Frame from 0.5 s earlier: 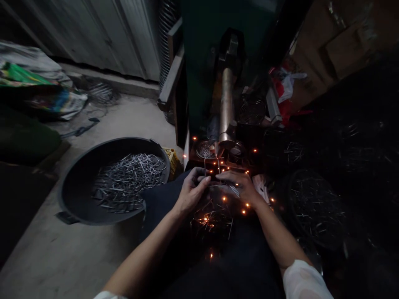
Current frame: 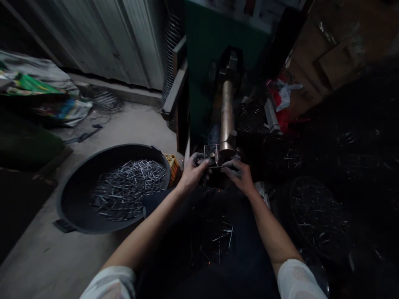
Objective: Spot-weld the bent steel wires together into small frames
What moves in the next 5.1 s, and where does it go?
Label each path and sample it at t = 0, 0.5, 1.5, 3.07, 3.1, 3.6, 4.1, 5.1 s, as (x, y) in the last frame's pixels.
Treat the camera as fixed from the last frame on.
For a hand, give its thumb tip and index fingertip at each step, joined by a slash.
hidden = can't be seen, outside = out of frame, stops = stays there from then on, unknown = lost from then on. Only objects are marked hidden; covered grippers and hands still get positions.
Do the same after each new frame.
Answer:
bent steel wire frame: hidden hidden hidden (213, 179) (213, 178) (213, 175) (211, 165) (205, 158)
bunch of short straight steel wires: (235, 173) (236, 173) (248, 193) (231, 203) (231, 202) (231, 197) (234, 180) (243, 184)
left hand: (212, 160)/(207, 159) (213, 158)/(207, 158) (191, 219)/(192, 215) (212, 181)/(209, 180) (212, 181)/(209, 180) (211, 177)/(208, 176) unknown
right hand: (223, 168)/(222, 168) (228, 172)/(227, 170) (241, 199)/(243, 195) (221, 202)/(216, 192) (221, 201)/(216, 192) (219, 196)/(215, 187) (222, 178)/(223, 178) (235, 183)/(235, 178)

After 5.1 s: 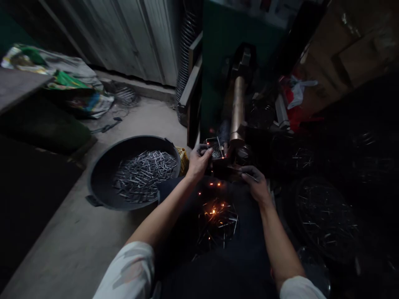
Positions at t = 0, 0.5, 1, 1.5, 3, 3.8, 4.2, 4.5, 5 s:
bent steel wire frame: hidden hidden (214, 187) (220, 177) (221, 164) (221, 147) (174, 148) hidden hidden
bunch of short straight steel wires: (249, 176) (254, 186) (248, 189) (232, 197) (235, 181) (240, 162) (258, 188) (251, 195) (248, 191)
left hand: (214, 148)/(209, 149) (209, 204)/(208, 201) (205, 194)/(205, 197) (220, 186)/(219, 183) (222, 173)/(221, 170) (223, 149)/(220, 149) (175, 156)/(176, 160) (207, 201)/(203, 200) (205, 183)/(201, 185)
right hand: (242, 174)/(242, 170) (248, 188)/(253, 185) (247, 190)/(247, 191) (223, 196)/(220, 184) (226, 183)/(224, 172) (232, 156)/(231, 158) (250, 189)/(249, 187) (244, 193)/(245, 195) (240, 190)/(241, 188)

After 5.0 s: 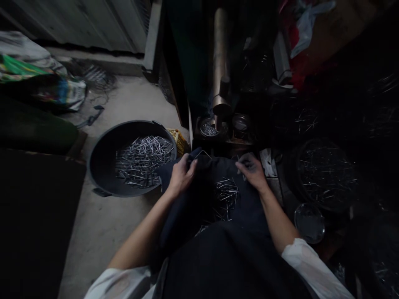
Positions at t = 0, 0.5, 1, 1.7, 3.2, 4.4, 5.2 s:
bent steel wire frame: (202, 155) (216, 156) (215, 155) (214, 150) (211, 142) (202, 123) hidden
left hand: (198, 163)/(195, 166) (213, 162)/(213, 163) (212, 161)/(214, 161) (214, 158)/(215, 158) (209, 151)/(213, 151) (203, 126)/(200, 129) (216, 185)/(214, 187)
right hand: (236, 165)/(238, 162) (221, 174)/(219, 157) (220, 172)/(217, 155) (220, 170)/(216, 153) (217, 162)/(213, 145) (235, 139)/(235, 143) (299, 218)/(303, 218)

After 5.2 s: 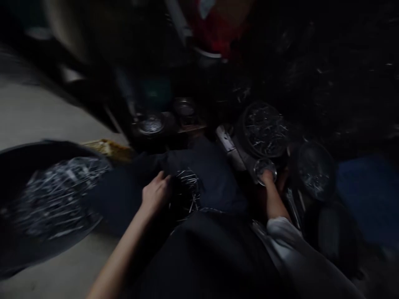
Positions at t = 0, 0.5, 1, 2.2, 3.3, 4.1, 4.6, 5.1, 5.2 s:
bent steel wire frame: hidden (156, 168) (162, 166) (146, 155) (126, 140) (108, 112) (82, 131) hidden hidden
bunch of short straight steel wires: hidden hidden (258, 159) (179, 170) (166, 157) (160, 126) (189, 143) (194, 142) (193, 143)
left hand: (172, 182)/(173, 185) (154, 184)/(150, 185) (167, 175)/(165, 178) (149, 166)/(148, 165) (130, 152)/(131, 150) (112, 119)/(113, 123) (84, 137)/(83, 140) (177, 185)/(180, 185) (176, 187)/(179, 188)
right hand: (259, 174)/(262, 172) (264, 174)/(267, 173) (256, 158)/(256, 158) (166, 172)/(154, 163) (150, 160)/(136, 149) (142, 122)/(144, 126) (175, 144)/(175, 141) (186, 148)/(187, 143) (186, 149)/(189, 145)

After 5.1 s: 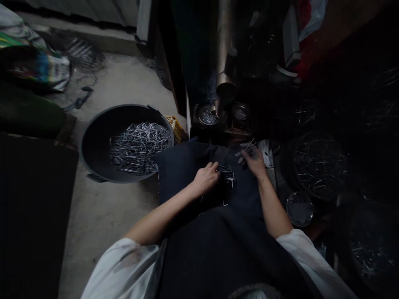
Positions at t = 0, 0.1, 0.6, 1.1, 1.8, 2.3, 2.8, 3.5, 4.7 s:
bent steel wire frame: hidden hidden (206, 161) (214, 141) (211, 129) (211, 126) (210, 111) (208, 104) hidden
bunch of short straight steel wires: (249, 148) (247, 148) (243, 153) (230, 164) (232, 152) (232, 149) (236, 129) (241, 124) (241, 156)
left hand: (217, 178)/(218, 179) (215, 178)/(216, 181) (203, 173)/(201, 172) (212, 152)/(210, 149) (210, 142)/(207, 138) (210, 139)/(207, 136) (209, 120)/(206, 118) (210, 111)/(205, 109) (208, 159)/(205, 160)
right hand: (241, 150)/(241, 146) (241, 152)/(241, 148) (240, 153)/(240, 155) (219, 161)/(215, 150) (219, 151)/(214, 140) (220, 148)/(214, 138) (222, 125)/(225, 126) (227, 122)/(229, 120) (240, 156)/(238, 155)

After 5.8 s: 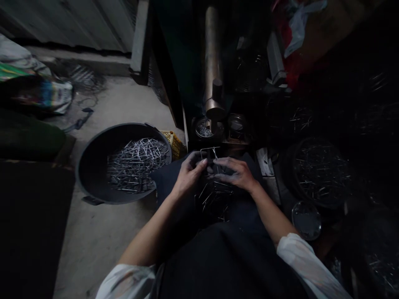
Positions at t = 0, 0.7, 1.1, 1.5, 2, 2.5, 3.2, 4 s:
bent steel wire frame: (209, 158) (207, 151) (207, 148) (207, 146) (206, 136) (201, 121) (133, 148) hidden
bunch of short straight steel wires: (228, 176) (228, 169) (228, 166) (229, 163) (230, 151) (229, 136) (252, 177) (250, 166)
left hand: (209, 161)/(207, 155) (207, 154)/(206, 149) (206, 150)/(205, 145) (207, 147)/(206, 142) (205, 135)/(204, 133) (203, 118)/(201, 117) (129, 150)/(135, 154) (188, 203)/(192, 199)
right hand: (217, 178)/(213, 163) (217, 172)/(211, 157) (217, 169)/(212, 154) (217, 166)/(212, 151) (216, 151)/(221, 148) (219, 131)/(219, 135) (246, 176)/(246, 166) (245, 168)/(245, 165)

